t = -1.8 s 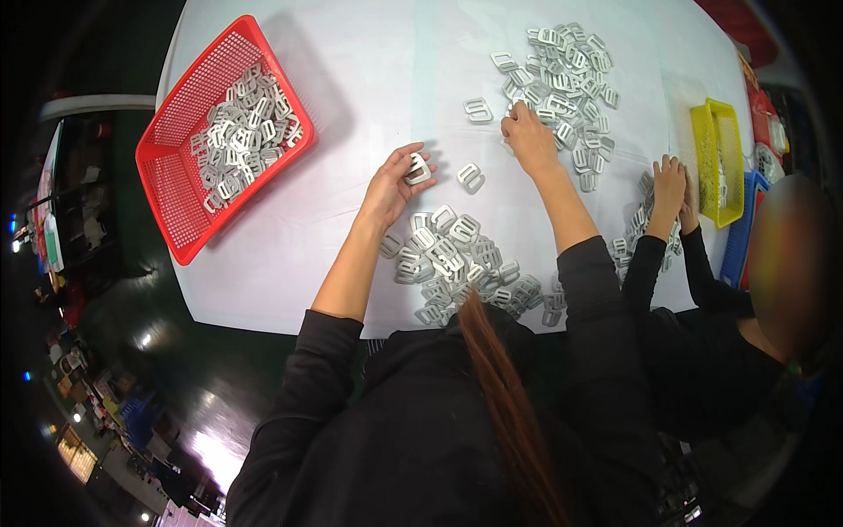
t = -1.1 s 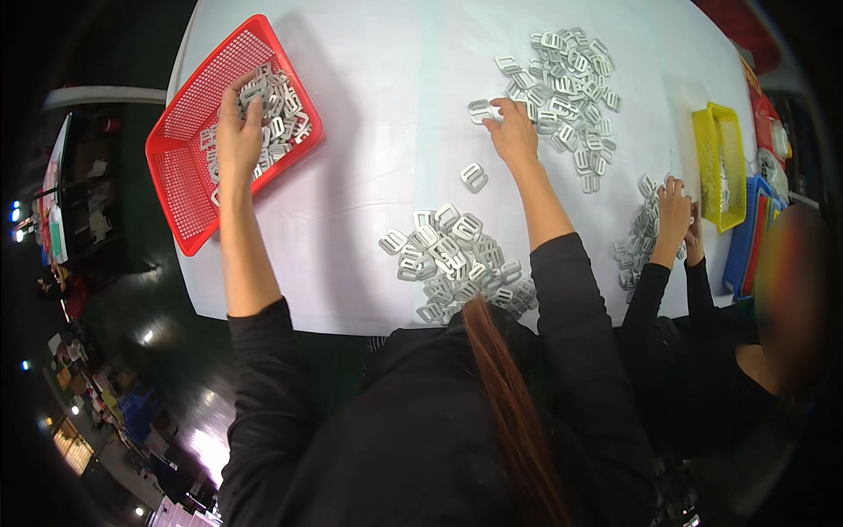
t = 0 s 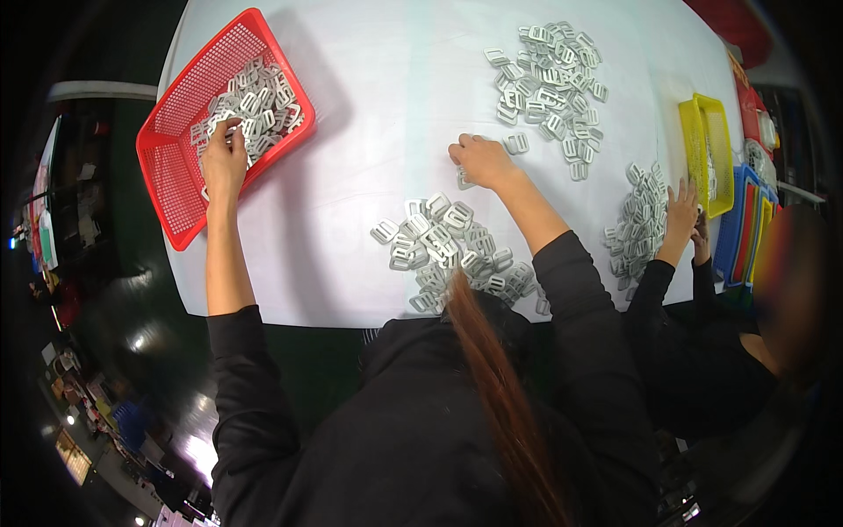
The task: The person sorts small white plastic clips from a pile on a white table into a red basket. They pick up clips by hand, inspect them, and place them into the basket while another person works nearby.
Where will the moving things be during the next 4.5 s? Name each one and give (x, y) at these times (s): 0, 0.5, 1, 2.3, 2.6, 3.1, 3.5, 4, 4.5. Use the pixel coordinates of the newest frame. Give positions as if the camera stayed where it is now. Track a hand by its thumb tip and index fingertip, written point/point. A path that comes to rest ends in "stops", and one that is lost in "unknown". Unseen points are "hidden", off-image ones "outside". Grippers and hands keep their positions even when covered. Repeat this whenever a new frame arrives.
white plastic clip: (479, 140) (496, 170) (477, 175) (453, 188) hidden hidden hidden hidden hidden
white plastic clip: (515, 144) (515, 144) (515, 144) (515, 143) (470, 159) (453, 173) (438, 182) hidden hidden
small bunch of white plastic clips: (233, 133) (331, 189) (384, 217) (397, 189) (439, 177) (406, 158) (401, 159) (426, 154) (395, 149)
white plastic clip: hidden hidden hidden hidden hidden hidden (507, 108) (461, 132) (436, 184)
left hand: (239, 130)/(237, 122) (337, 177)/(344, 166) (386, 207)/(396, 197) (407, 183)/(411, 174) (420, 153)/(447, 155) (403, 151)/(407, 137) (398, 151)/(403, 137) (416, 137)/(434, 134) (387, 136)/(397, 126)
right hand: (467, 164)/(459, 157) (498, 175)/(501, 177) (470, 189)/(481, 184) (522, 149)/(521, 134) (483, 159)/(479, 159) (462, 171)/(463, 174) (501, 112)/(519, 116) (469, 138)/(466, 132) (480, 148)/(479, 128)

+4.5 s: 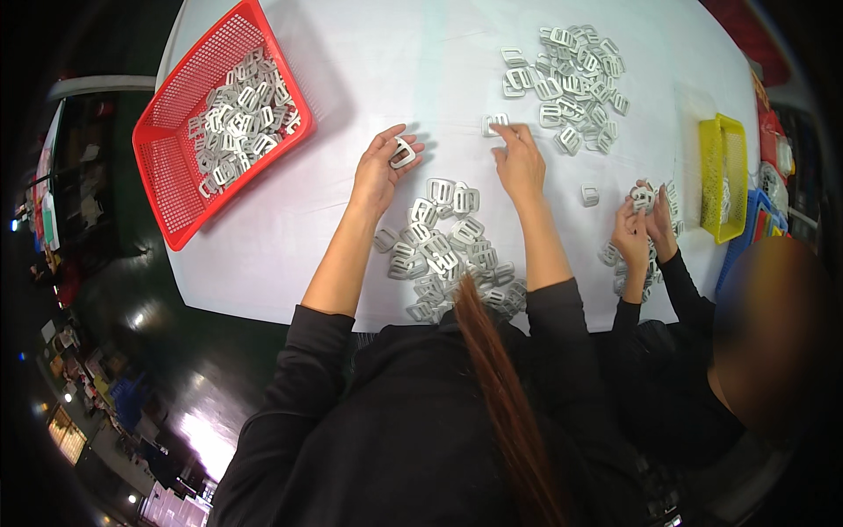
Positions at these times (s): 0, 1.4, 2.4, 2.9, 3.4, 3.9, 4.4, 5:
small bunch of white plastic clips: (400, 153) (430, 150) (435, 186) (411, 166) (420, 156) (452, 144) (444, 166) (431, 200)
white plastic clip: (495, 125) (429, 147) hidden hidden hidden hidden hidden hidden
white plastic clip: hidden (515, 113) (444, 173) (448, 198) hidden hidden hidden hidden
white plastic clip: hidden hidden (509, 85) (509, 85) (512, 92) (455, 139) hidden hidden
white plastic clip: hidden hidden (510, 59) (510, 59) (510, 59) (510, 59) (507, 55) (487, 136)
left hand: (392, 138)/(404, 128) (432, 143)/(440, 131) (420, 149)/(449, 162) (407, 152)/(421, 146) (411, 140)/(428, 134) (437, 129)/(457, 121) (438, 147)/(455, 151) (432, 185)/(449, 181)
right hand: (490, 155)/(490, 135) (520, 119)/(524, 111) (458, 172)/(457, 173) (457, 186)/(457, 185) (508, 96)/(514, 85) (468, 139)/(472, 139) (510, 63)/(513, 50) (498, 131)/(492, 134)

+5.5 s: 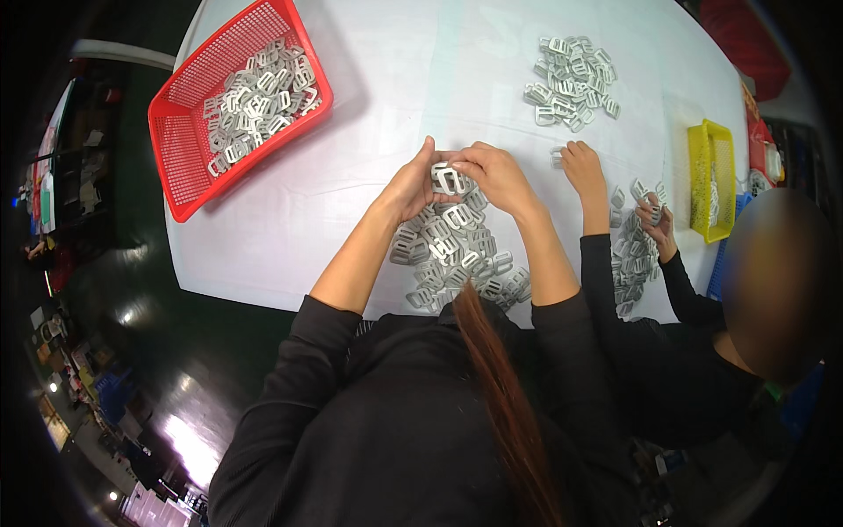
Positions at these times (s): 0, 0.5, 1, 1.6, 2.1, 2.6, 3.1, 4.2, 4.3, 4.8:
small bunch of white plastic clips: (445, 180) (416, 162) (437, 150) (451, 152) (353, 182) (378, 211) (398, 194) (356, 113) (257, 82) hidden
white plastic clip: hidden (534, 97) (531, 95) (460, 136) (443, 169) hidden hidden hidden hidden hidden
white plastic clip: hidden hidden hidden hidden (391, 208) (378, 207) (398, 188) hidden hidden hidden
left hand: (429, 137)/(463, 158) (404, 134)/(429, 145) (426, 122)/(451, 132) (442, 122)/(464, 131) (348, 169)/(361, 155) (357, 179)/(389, 183) (387, 177)/(404, 166) (338, 103)/(350, 88) (264, 84)/(269, 73) (252, 107)/(250, 100)
right hand: (459, 163)/(460, 162) (508, 123)/(510, 114) (539, 101)/(536, 87) (467, 138)/(467, 124) (395, 216)/(393, 195) (397, 206)/(377, 213) (408, 184)/(407, 179) (449, 216)/(460, 198) (463, 182)/(471, 169) (543, 45)/(559, 30)

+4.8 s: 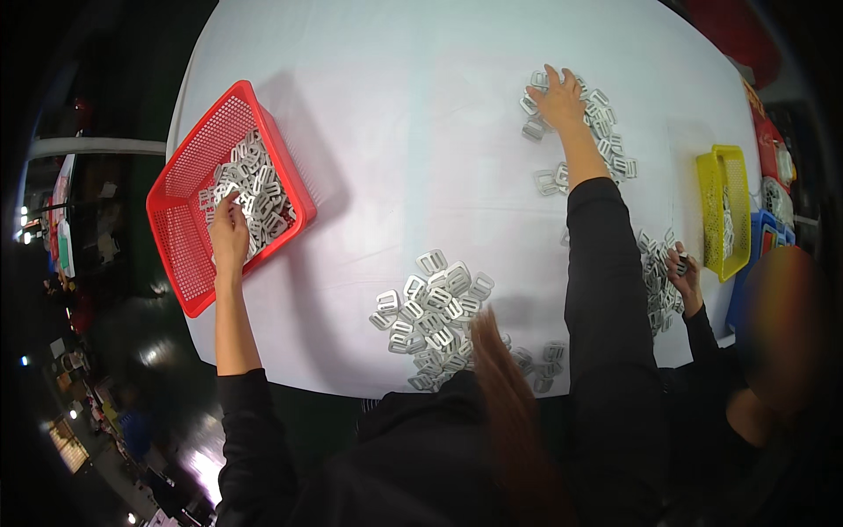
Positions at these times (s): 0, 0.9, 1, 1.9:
white plastic clip: hidden (425, 235) (424, 237) (412, 224)
cluster of white plastic clips: (540, 100) (495, 172) stops
left hand: (238, 205)/(236, 195) (409, 207)/(440, 210) (411, 208)/(441, 209) (409, 211)/(414, 197)
right hand: (533, 92)/(548, 70) (455, 233)/(444, 222) (453, 239)/(440, 229) (456, 215)/(466, 212)

